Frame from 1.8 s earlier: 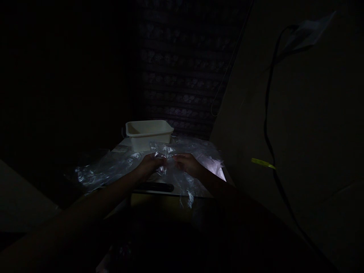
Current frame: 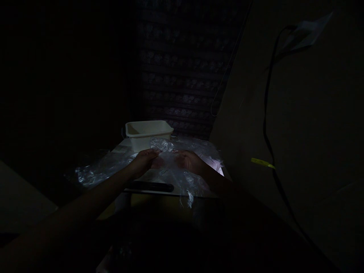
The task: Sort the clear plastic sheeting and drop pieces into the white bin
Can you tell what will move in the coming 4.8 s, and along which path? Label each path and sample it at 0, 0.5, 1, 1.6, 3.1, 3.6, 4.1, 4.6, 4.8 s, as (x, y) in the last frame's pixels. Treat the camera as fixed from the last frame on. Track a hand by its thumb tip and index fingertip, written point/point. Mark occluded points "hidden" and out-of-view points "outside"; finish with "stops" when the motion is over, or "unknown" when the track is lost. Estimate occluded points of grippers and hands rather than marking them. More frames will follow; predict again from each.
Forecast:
clear plastic sheet: (166, 153) (167, 156) (167, 158) (168, 159) (171, 160) (168, 160) (168, 159) stops
left hand: (160, 153)/(161, 155) (164, 155)/(164, 156) (165, 157)/(164, 160) (166, 159)/(166, 161) (163, 158)/(163, 156) (161, 153)/(160, 158) (159, 150)/(158, 157) (160, 149)/(159, 152) (159, 150)/(158, 153)
right hand: (180, 153)/(174, 152) (177, 156)/(177, 155) (176, 155)/(176, 157) (175, 158)/(178, 161) (181, 156)/(179, 149) (179, 152)/(180, 154) (178, 152)/(180, 156) (183, 148)/(181, 151) (183, 148)/(181, 151)

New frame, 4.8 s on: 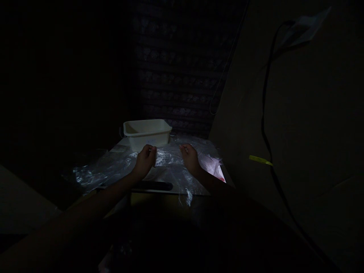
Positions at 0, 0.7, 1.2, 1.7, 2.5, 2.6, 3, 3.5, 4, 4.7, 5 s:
clear plastic sheet: (168, 156) (172, 157) (167, 155) (165, 155) (166, 156) (166, 155) (168, 153) (167, 153) (165, 154) (171, 158) (176, 159)
left hand: (157, 149)/(156, 152) (163, 163)/(166, 149) (156, 148)/(157, 148) (155, 148)/(155, 151) (162, 152)/(163, 152) (161, 152)/(162, 152) (156, 149)/(156, 152) (153, 146)/(153, 150) (151, 144)/(151, 149) (158, 157)/(159, 156) (167, 163)/(165, 165)
right hand: (181, 147)/(180, 150) (183, 149)/(185, 155) (178, 149)/(174, 148) (179, 150)/(180, 151) (167, 149)/(169, 151) (170, 145)/(171, 149) (179, 143)/(178, 147) (178, 144)/(178, 146) (178, 146)/(178, 147) (182, 151)/(184, 152) (185, 150)/(187, 145)

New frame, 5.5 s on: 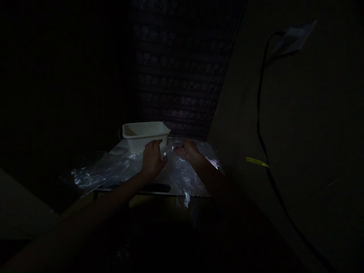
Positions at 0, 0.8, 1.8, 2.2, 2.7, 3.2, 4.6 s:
clear plastic sheet: (172, 158) (164, 155) (160, 165) stops
left hand: (167, 157)/(163, 142) (152, 142)/(152, 141) (149, 173)/(149, 163) (154, 167)/(154, 160) (157, 162)/(158, 155) (157, 162)/(159, 156) (151, 167)/(152, 162)
right hand: (181, 145)/(183, 141) (177, 138)/(175, 139) (173, 171)/(171, 168) (175, 167)/(175, 169) (175, 167)/(177, 166) (175, 165)/(177, 166) (176, 163)/(175, 164)

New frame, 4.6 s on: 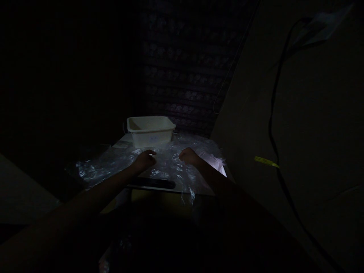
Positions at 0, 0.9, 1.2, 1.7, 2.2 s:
clear plastic sheet: (167, 159) (168, 158) (168, 158) (166, 159) (169, 151)
left hand: (156, 163)/(157, 157) (163, 153)/(162, 158) (163, 157)/(161, 159) (158, 151)/(156, 153) (165, 146)/(161, 135)
right hand: (180, 159)/(180, 161) (175, 154)/(174, 156) (175, 152)/(175, 154) (175, 153)/(176, 156) (174, 138)/(173, 140)

